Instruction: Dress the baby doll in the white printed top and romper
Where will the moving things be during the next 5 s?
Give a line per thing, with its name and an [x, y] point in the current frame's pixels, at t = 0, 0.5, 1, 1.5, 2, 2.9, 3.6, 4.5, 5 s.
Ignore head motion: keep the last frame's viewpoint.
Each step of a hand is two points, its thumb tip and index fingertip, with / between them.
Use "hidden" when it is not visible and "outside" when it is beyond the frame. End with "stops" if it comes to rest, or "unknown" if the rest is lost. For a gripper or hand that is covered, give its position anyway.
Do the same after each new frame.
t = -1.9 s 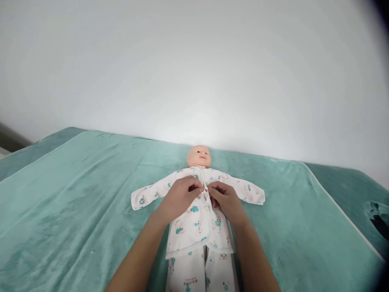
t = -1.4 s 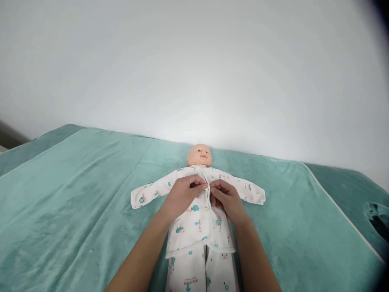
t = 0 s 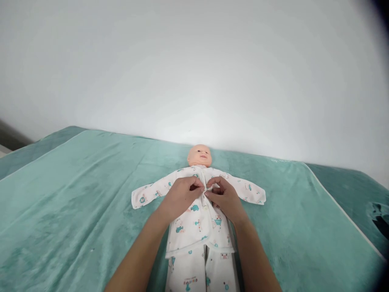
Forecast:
white printed baby top: [200, 207] [202, 209] [200, 206] [200, 205] [200, 205] [203, 205] [202, 210] [210, 210] [212, 208]
left hand: [204, 188]/[203, 194] [198, 192]/[203, 194] [201, 191]/[206, 190] [205, 191]/[205, 194] [203, 187]/[204, 185] [199, 217]/[203, 211] [201, 222]/[202, 216] [207, 224]/[208, 231] [214, 222]/[211, 227]
right hand: [205, 192]/[209, 188] [209, 191]/[209, 185] [206, 192]/[210, 187] [208, 188]/[210, 186] [208, 188]/[210, 186] [204, 230]/[207, 216] [217, 250]/[214, 230] [217, 224]/[215, 225] [220, 225]/[217, 223]

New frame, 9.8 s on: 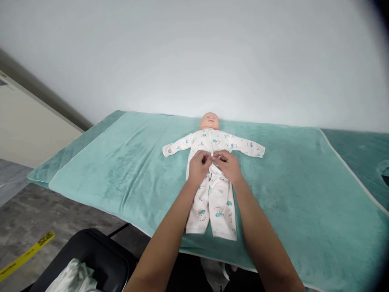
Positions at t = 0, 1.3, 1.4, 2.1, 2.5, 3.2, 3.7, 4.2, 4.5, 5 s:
white printed baby top: [211, 148] [211, 150] [211, 151] [206, 155] [206, 155] [210, 152] [207, 152] [209, 157] stops
left hand: [210, 158]/[211, 159] [207, 158]/[208, 154] [205, 159]/[207, 156] [184, 178]/[187, 177] [168, 165]/[170, 162] unknown
right hand: [212, 157]/[214, 158] [216, 161]/[215, 159] [218, 164]/[217, 161] [231, 183]/[230, 183] [245, 171]/[247, 168] [261, 145]/[262, 149] [258, 150]/[261, 150] [231, 228]/[234, 224] [229, 233]/[228, 234] [238, 242]/[234, 242]

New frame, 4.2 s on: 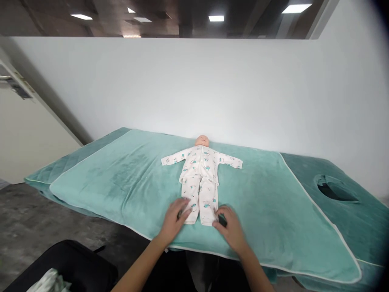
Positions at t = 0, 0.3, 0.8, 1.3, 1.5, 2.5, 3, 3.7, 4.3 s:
left hand: [187, 208]/[190, 201] [197, 217]/[201, 212] [187, 211]/[190, 210] [184, 179]/[182, 182] [182, 182]/[182, 185] [193, 181]/[198, 175] [191, 180]/[197, 176] [187, 185]/[187, 189] [198, 227]/[199, 209]
right hand: [216, 215]/[218, 213] [214, 220]/[214, 221] [220, 222]/[217, 225] [218, 182]/[217, 185] [220, 182]/[219, 186] [216, 183]/[211, 175] [219, 185]/[214, 184] [219, 188]/[217, 187] [206, 225]/[214, 225]

